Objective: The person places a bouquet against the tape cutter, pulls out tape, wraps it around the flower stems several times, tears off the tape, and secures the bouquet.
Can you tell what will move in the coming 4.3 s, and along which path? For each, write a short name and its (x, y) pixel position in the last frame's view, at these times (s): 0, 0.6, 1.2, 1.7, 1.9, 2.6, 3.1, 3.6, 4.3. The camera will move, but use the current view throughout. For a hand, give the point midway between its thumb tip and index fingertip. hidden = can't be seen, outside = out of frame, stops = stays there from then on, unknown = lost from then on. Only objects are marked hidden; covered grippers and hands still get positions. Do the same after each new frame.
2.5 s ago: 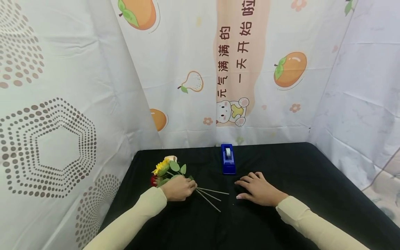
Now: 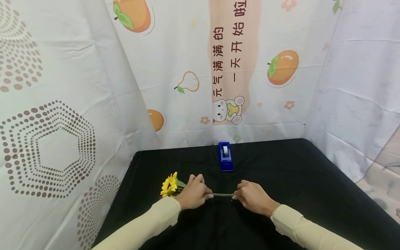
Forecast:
bouquet of artificial flowers: (182, 188) (189, 191) (195, 196) (195, 197) (196, 196) (196, 196) (196, 194) (206, 204) (209, 204)
left hand: (217, 196) (224, 200) (229, 203) (229, 207) (229, 206) (228, 208) (229, 206) (227, 172) (229, 158)
right hand: (238, 200) (248, 202) (252, 205) (252, 207) (252, 208) (252, 209) (252, 209) (247, 201) (240, 175)

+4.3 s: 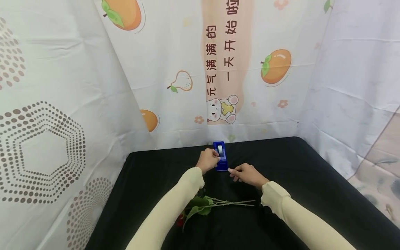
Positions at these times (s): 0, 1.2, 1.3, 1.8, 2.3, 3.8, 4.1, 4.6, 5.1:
strip of clear tape: hidden (220, 158) (220, 158) (220, 157) (222, 158) (224, 163) (225, 164) (226, 169) (228, 171)
right hand: (234, 174) (227, 160) (227, 160) (226, 158) (230, 166) (232, 177) (233, 178) (235, 185) (238, 191)

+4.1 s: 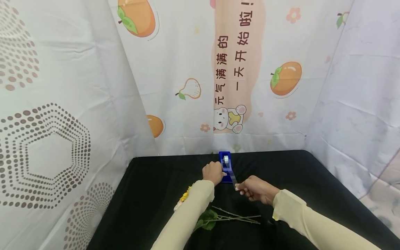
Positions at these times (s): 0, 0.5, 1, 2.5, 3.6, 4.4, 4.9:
bouquet of artificial flowers: (209, 218) (209, 218) (209, 218) (209, 218) (200, 205) (200, 206) (198, 208)
strip of clear tape: (232, 175) (233, 180) (236, 183) (235, 188) (236, 192) (236, 195) (233, 194)
left hand: (228, 173) (228, 173) (228, 174) (227, 176) (229, 222) stops
right hand: (241, 190) (243, 198) (246, 205) (246, 212) (248, 224) (246, 224) (243, 225)

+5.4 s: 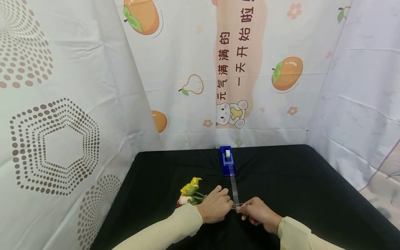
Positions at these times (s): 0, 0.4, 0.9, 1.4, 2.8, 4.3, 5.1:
right hand: (243, 214) (243, 214) (244, 214) (243, 205) (242, 209) (241, 208) (240, 204)

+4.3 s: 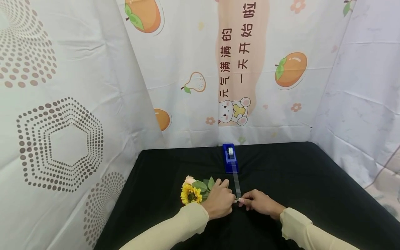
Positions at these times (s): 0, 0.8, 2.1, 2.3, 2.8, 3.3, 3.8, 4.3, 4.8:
right hand: (244, 205) (242, 201) (242, 197) stops

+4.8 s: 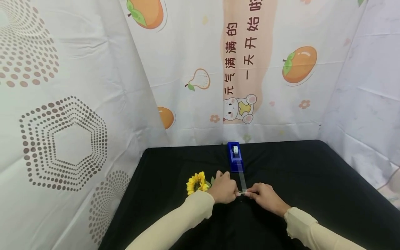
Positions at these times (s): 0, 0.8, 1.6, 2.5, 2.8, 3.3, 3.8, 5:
right hand: (249, 196) (249, 195) (248, 193) (247, 192) (246, 190) stops

